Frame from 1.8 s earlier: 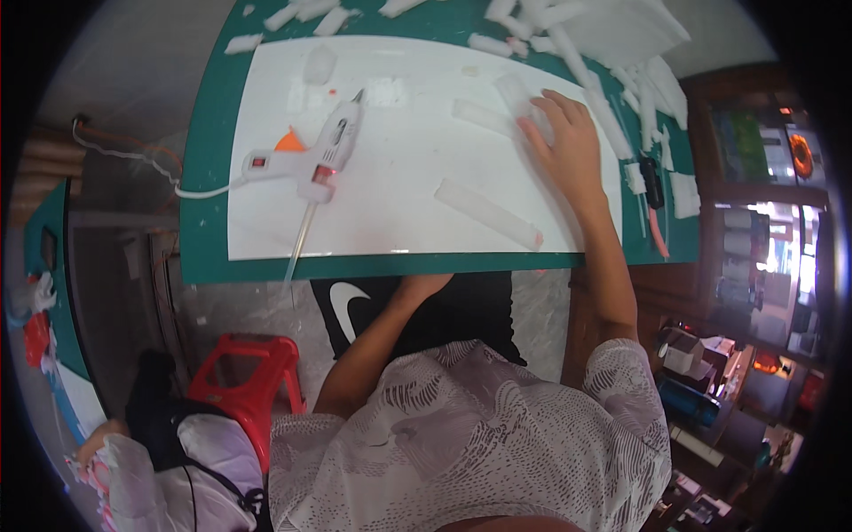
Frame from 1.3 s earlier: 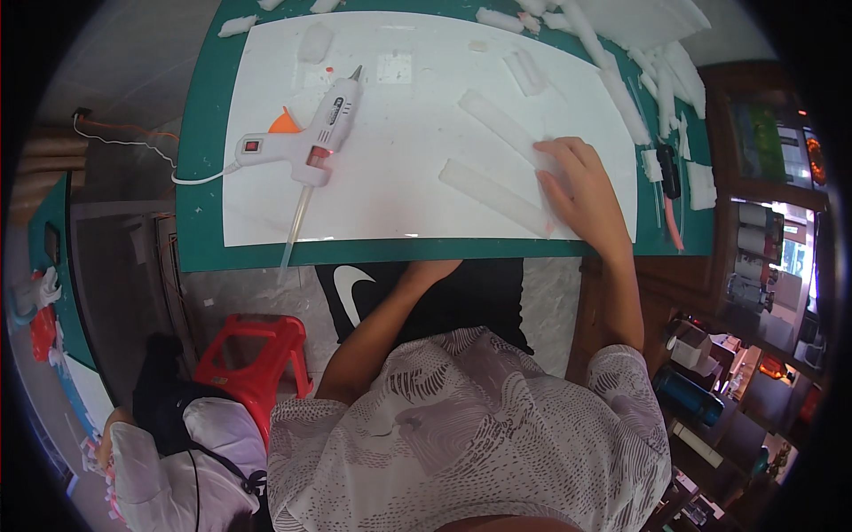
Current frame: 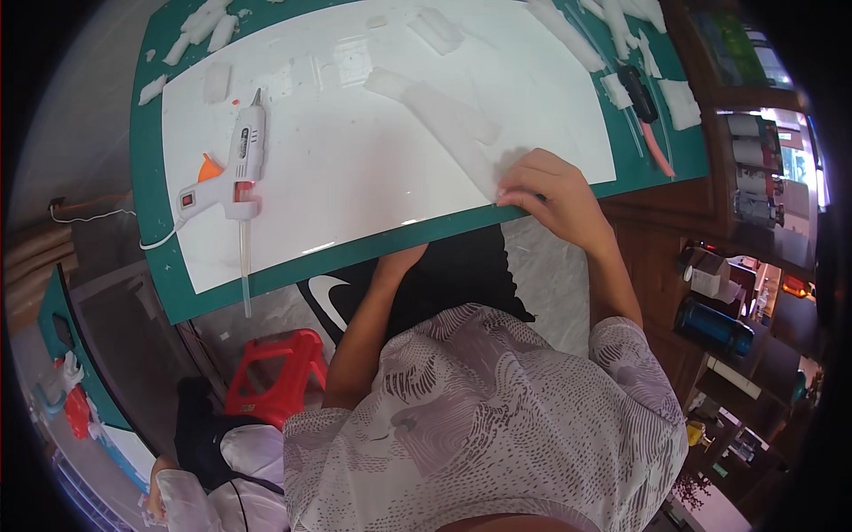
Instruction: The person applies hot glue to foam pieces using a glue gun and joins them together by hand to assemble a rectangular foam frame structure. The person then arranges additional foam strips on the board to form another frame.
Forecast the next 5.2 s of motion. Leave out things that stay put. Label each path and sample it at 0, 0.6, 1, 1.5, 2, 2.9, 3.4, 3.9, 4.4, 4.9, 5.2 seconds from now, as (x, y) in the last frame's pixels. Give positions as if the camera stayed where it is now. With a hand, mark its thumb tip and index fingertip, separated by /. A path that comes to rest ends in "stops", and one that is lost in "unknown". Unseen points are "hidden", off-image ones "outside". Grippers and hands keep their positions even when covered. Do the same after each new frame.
white hot glue gun: (245, 160) (245, 160) (245, 160) (245, 160) (245, 160) (242, 156) (229, 115) (290, 113) (289, 124) (275, 128) (270, 127)
long white foam strip with pink tip: (453, 140) (442, 150) (435, 128) (417, 184) (449, 171) (372, 105) (378, 74) (394, 61) (387, 77) (376, 109) (385, 87)
left hand: (427, 219)/(423, 208) (428, 214)/(424, 206) (420, 217)/(419, 206) (439, 289)/(444, 281) (436, 247)/(444, 249) (206, 214)/(210, 167) (214, 145)/(217, 107) (263, 129)/(269, 76) (248, 145)/(267, 91) (258, 148)/(255, 103) (259, 147)/(253, 104)
right hand: (507, 204)/(507, 187) (502, 204)/(499, 192) (480, 205)/(482, 191) (467, 283)/(460, 273) (473, 276)/(443, 275) (375, 123)/(356, 89) (384, 78)/(378, 49) (393, 69)/(389, 32) (386, 86)/(378, 44) (377, 113)/(376, 85) (393, 96)/(396, 70)

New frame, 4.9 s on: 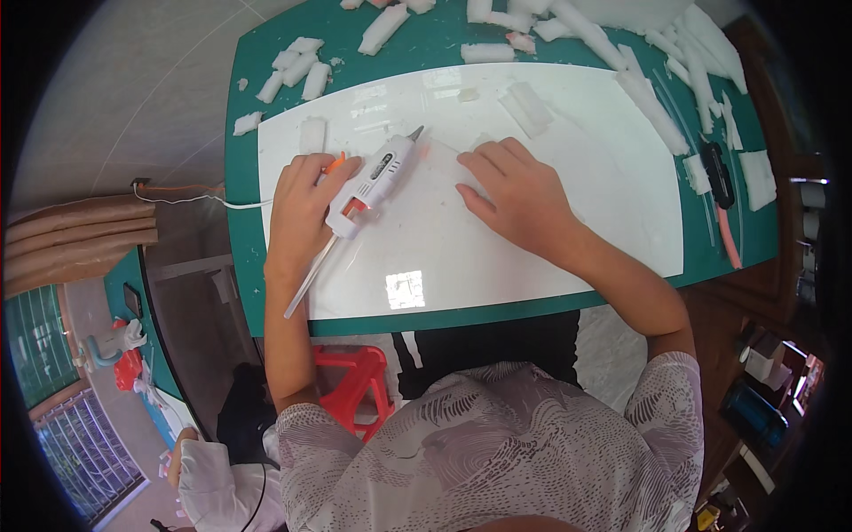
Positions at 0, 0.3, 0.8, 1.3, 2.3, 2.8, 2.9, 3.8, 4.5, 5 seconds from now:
white hot glue gun: (371, 184) (366, 182) (372, 184) (380, 187) (382, 188) (384, 189) (385, 190) hidden (389, 191) (390, 190)
long white foam strip with pink tip: (469, 173) (479, 151) (473, 163) stops
left hand: (354, 203)/(352, 162) (355, 203)/(350, 161) (357, 203)/(356, 161) (358, 204)/(366, 166) stops
right hand: (468, 189)/(468, 162) (484, 172)/(488, 148) (473, 186)/(472, 158) stops

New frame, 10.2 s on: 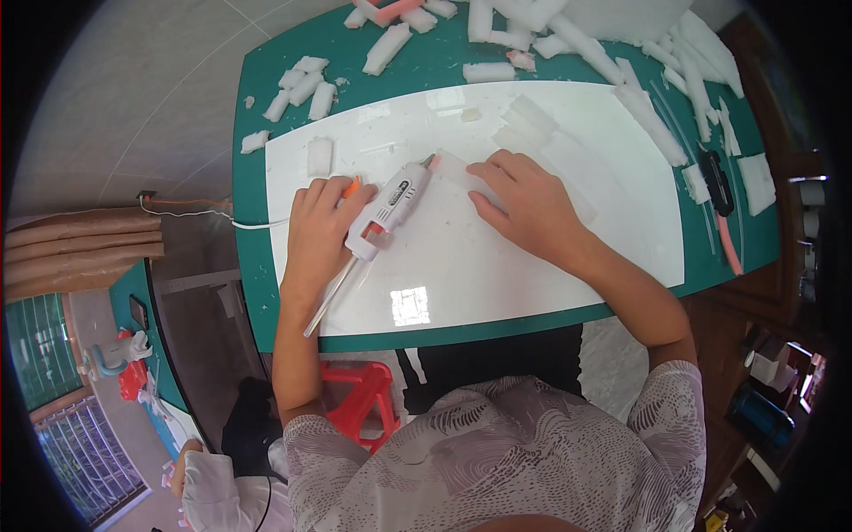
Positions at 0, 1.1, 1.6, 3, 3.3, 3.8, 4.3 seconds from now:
white hot glue gun: (387, 209) (386, 207) (386, 208) (393, 243) stops
long white foam strip with pink tip: (479, 182) (481, 176) (480, 167) (491, 191) (483, 187) (472, 196) (467, 197)
short white foam piece: (528, 121) (528, 121) (528, 121) (528, 121) (522, 113) (419, 118) (399, 200)
left hand: (365, 225)/(371, 190) (364, 224)/(371, 189) (363, 224)/(370, 189) (479, 128)/(510, 115) (500, 120)/(522, 110) (424, 140)/(430, 102) (397, 217)/(399, 186)
right hand: (480, 196)/(477, 174) (480, 191)/(477, 169) (479, 189)/(481, 166) (468, 193)/(467, 176) (461, 199)/(458, 180) (470, 202)/(463, 187) (473, 208)/(461, 195)

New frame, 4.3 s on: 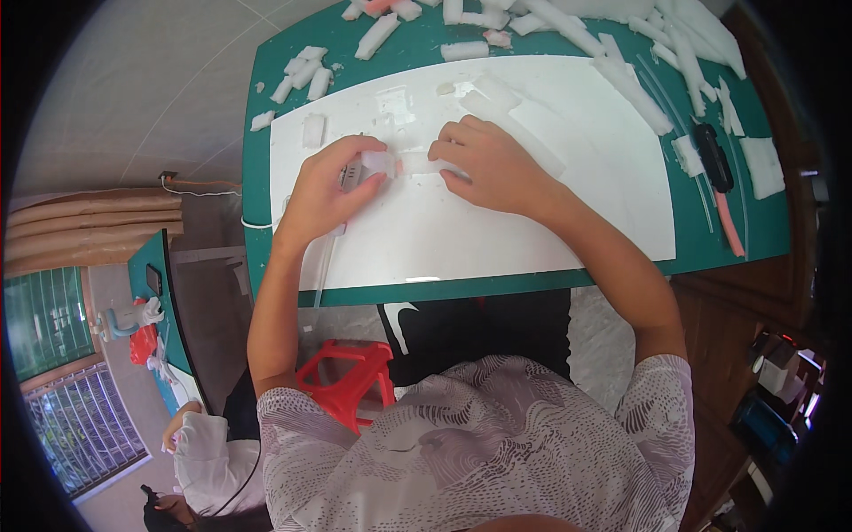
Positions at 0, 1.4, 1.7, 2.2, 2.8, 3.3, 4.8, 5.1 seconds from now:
long white foam strip with pink tip: (443, 164) (446, 163) (445, 163) (445, 162) (446, 162) (430, 153) (426, 193) (393, 202)
short white foam piece: (377, 164) (388, 161) (387, 160) (387, 160) (386, 156) (375, 117) (421, 84) (449, 96)
left hand: (376, 180)/(378, 152) (387, 171)/(391, 153) (388, 172)/(389, 154) (389, 172)/(389, 154) (388, 173)/(393, 144) (353, 170)/(338, 132) (394, 180)/(399, 132) (371, 175)/(426, 163)

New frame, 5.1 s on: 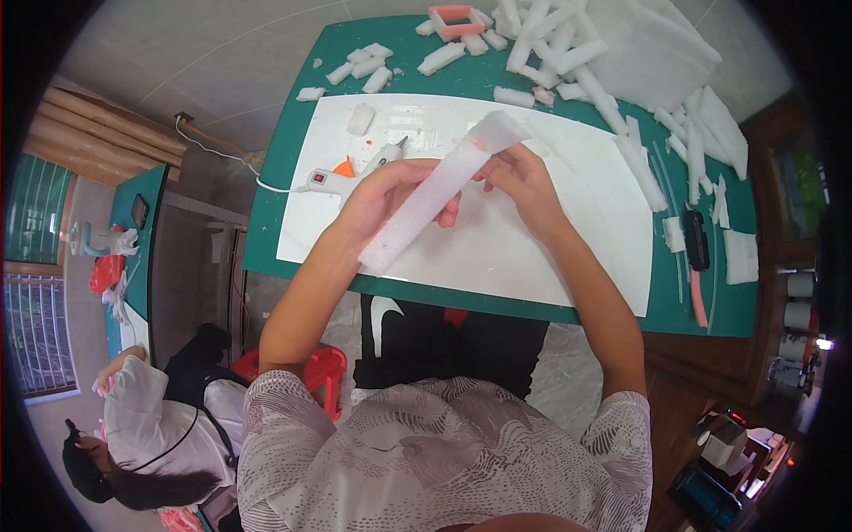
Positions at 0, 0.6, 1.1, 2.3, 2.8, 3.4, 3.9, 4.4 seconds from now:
long white foam strip with pink tip: (423, 203) (416, 211) (428, 201) (468, 179) (472, 179) stops
short white foam piece: (502, 130) (500, 166) (518, 167) (529, 175) stops
left hand: (421, 171)/(467, 178) (420, 178)/(448, 188) (418, 172)/(440, 193) (335, 197)/(349, 172) (363, 198)/(356, 187) stops
right hand: (486, 169)/(474, 146) (473, 221)/(459, 135) (480, 216)/(473, 143) (506, 196)/(513, 147) stops

